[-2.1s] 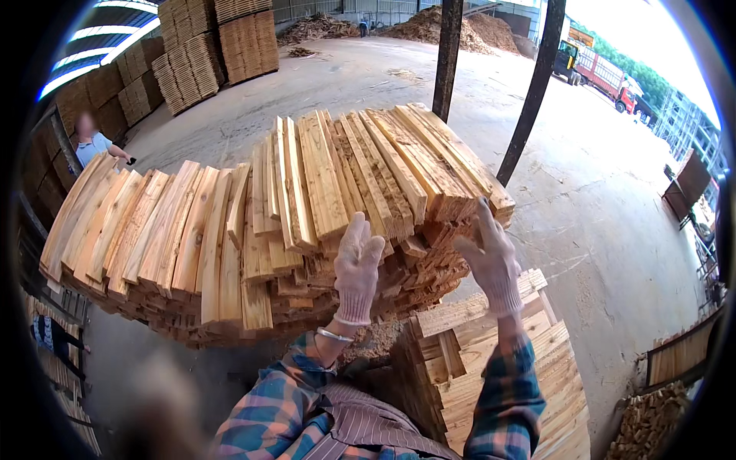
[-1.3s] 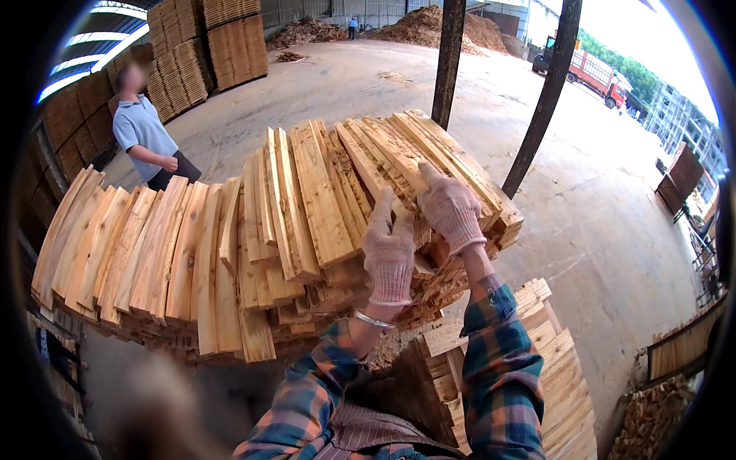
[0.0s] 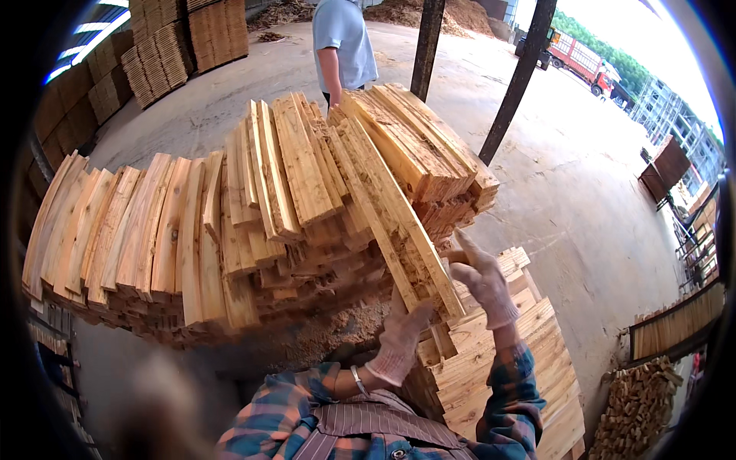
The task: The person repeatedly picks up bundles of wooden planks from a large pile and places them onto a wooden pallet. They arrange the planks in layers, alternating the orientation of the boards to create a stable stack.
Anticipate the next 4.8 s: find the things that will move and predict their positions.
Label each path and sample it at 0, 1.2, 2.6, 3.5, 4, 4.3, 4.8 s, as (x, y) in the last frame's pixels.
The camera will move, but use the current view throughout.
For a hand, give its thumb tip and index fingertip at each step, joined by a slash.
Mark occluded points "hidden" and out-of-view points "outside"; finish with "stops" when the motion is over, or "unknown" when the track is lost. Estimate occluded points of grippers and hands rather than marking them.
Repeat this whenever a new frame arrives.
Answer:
bundle of wooden planks: (393, 219) (555, 274) outside (530, 457) outside stops
left hand: (426, 304)/(408, 273) (495, 355)/(503, 338) (521, 440)/(538, 424) (520, 436)/(538, 422) (524, 435)/(542, 423) (532, 388)/(545, 370) (454, 279)/(452, 258)
right hand: (459, 263)/(450, 241) (537, 378)/(545, 351) outside outside outside outside outside

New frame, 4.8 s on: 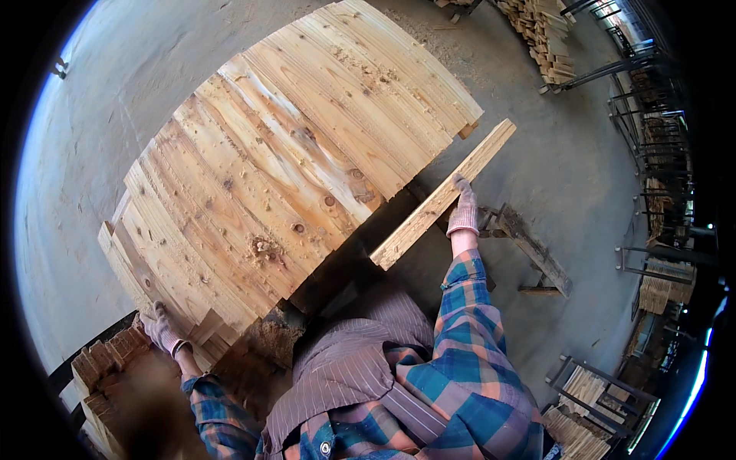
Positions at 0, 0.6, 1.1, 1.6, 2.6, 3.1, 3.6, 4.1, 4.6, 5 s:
pale wooden plank: (444, 195) (431, 178) (411, 203) (299, 162) (134, 182) stops
left hand: (156, 302)/(142, 309) (152, 302)/(135, 312) (159, 297)/(145, 311) (157, 294)/(147, 308) (163, 289)/(150, 311) (191, 351)/(187, 353) (170, 417)/(162, 410) (127, 456)/(136, 456) (124, 455)/(136, 459) outside
right hand: (460, 179)/(455, 174) (453, 159)/(447, 155) (428, 190)/(423, 183) (326, 216)/(320, 143) (153, 189)/(124, 182) (253, 320)/(213, 310) (161, 363)/(119, 367) (98, 403)/(78, 383) (110, 422)/(86, 398) outside

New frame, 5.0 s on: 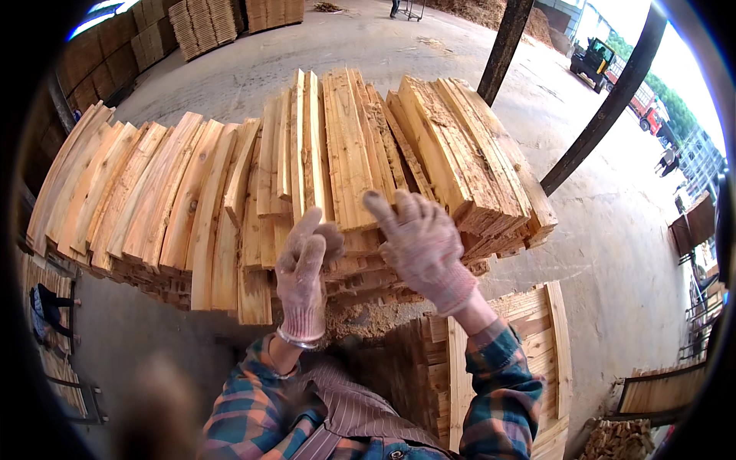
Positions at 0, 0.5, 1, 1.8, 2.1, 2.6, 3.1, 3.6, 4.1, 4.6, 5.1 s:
pale wooden plank: (348, 149) (348, 154) (448, 333) (523, 449) outside (554, 454) (560, 451) stops
pinkish wooden plank: hidden hidden (445, 350) (524, 402) (529, 394) (530, 388) (531, 391) outside outside outside outside
left hand: (322, 242)/(320, 216) (345, 264)/(355, 248) (417, 347)/(445, 330) (501, 400)/(510, 372) (495, 399)/(517, 370) (488, 392)/(514, 367) (492, 394)/(517, 372) outside/(505, 441) (438, 419)/(480, 414) (450, 401)/(465, 400) (482, 432)/(505, 403)
right hand: (397, 244)/(374, 191) (360, 217)/(393, 177) (424, 420)/(450, 381) (504, 455)/(524, 443) outside (556, 451)/(558, 448) (553, 442)/(564, 444) outside outside outside (495, 436)/(530, 416)

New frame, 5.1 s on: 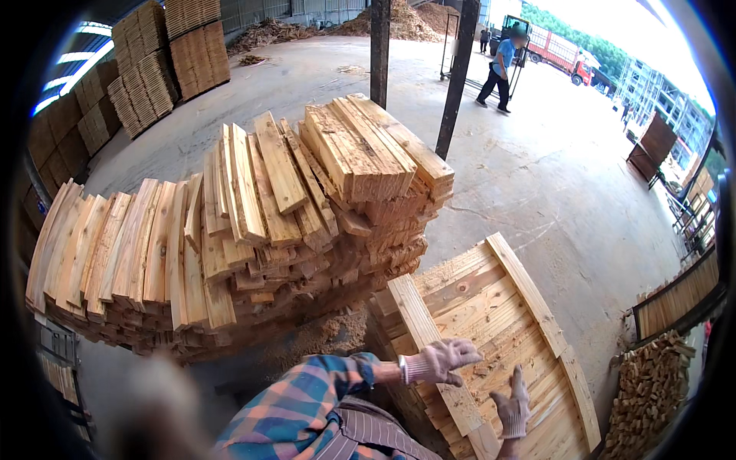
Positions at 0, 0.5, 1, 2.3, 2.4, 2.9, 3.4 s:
thick bundle of wooden planks: (357, 149) (369, 153) (390, 195) (459, 287) (487, 306) (485, 344) (477, 338)
left hand: (464, 389)/(480, 356) (367, 152)/(341, 149) (387, 209)/(355, 182) (395, 286)/(417, 295) (428, 288)/(443, 298) (467, 312)/(464, 283) (449, 280)/(443, 278)
right hand: (489, 396)/(519, 368) (406, 166)/(425, 158) (457, 213)/(455, 210) (479, 333)/(486, 312) (487, 347)/(505, 329) (519, 371)/(512, 370) (521, 375)/(518, 377)

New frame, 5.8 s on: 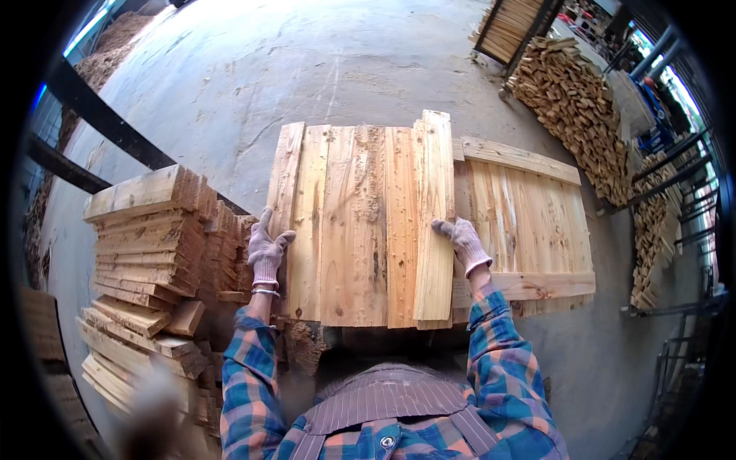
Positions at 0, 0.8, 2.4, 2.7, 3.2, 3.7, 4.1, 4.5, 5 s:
thick bundle of wooden planks: (362, 224) (380, 227) (393, 219) stops
knotty wooden plank: (132, 191) (132, 191) (132, 191) (132, 191) (135, 195) (355, 272) (400, 280) (457, 257) (532, 236)
knotty wooden plank: hidden hidden hidden hidden (128, 216) (357, 292) (408, 297) (395, 336) (412, 333)
left hand: (283, 235)/(262, 215) (273, 207)/(263, 220) (276, 209)/(266, 217) (269, 242)/(261, 233) (248, 293)/(249, 275) (329, 280)/(342, 264) (397, 281)/(400, 269) (402, 335)/(400, 323) (382, 323)/(381, 316)
right hand: (431, 223)/(444, 217) (456, 239)/(486, 208) (506, 236)/(513, 211) (271, 198)/(253, 135) (202, 219)/(190, 166) (491, 356)/(469, 301) (450, 331)/(434, 268) (490, 287)/(469, 258) (531, 247)/(524, 239)

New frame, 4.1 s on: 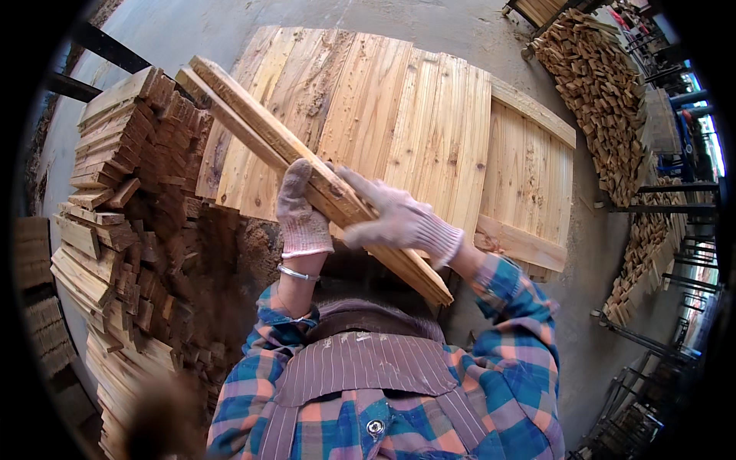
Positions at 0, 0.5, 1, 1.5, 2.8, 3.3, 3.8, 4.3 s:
knotty wooden plank: (320, 178) (385, 161) (497, 172) (470, 133) (333, 34) (349, 26) (331, 82) (343, 23)
knotty wooden plank: (308, 190) (295, 235) (339, 248) (329, 244) (312, 262) (308, 257) (300, 255) (315, 263)
left hand: (294, 166)/(311, 160) (300, 234)/(308, 223) (307, 228)/(312, 222) (298, 225)/(305, 220) (316, 254)/(314, 252) (306, 248)/(310, 250) (309, 237)/(310, 237) (316, 253)/(315, 249)
right hand: (343, 240)/(351, 168) (411, 205)/(401, 170) (493, 188)/(490, 179) (479, 185)/(484, 143) (349, 53)/(344, 39) (358, 54)/(357, 29) (353, 118)/(340, 91) (361, 52)/(359, 32)

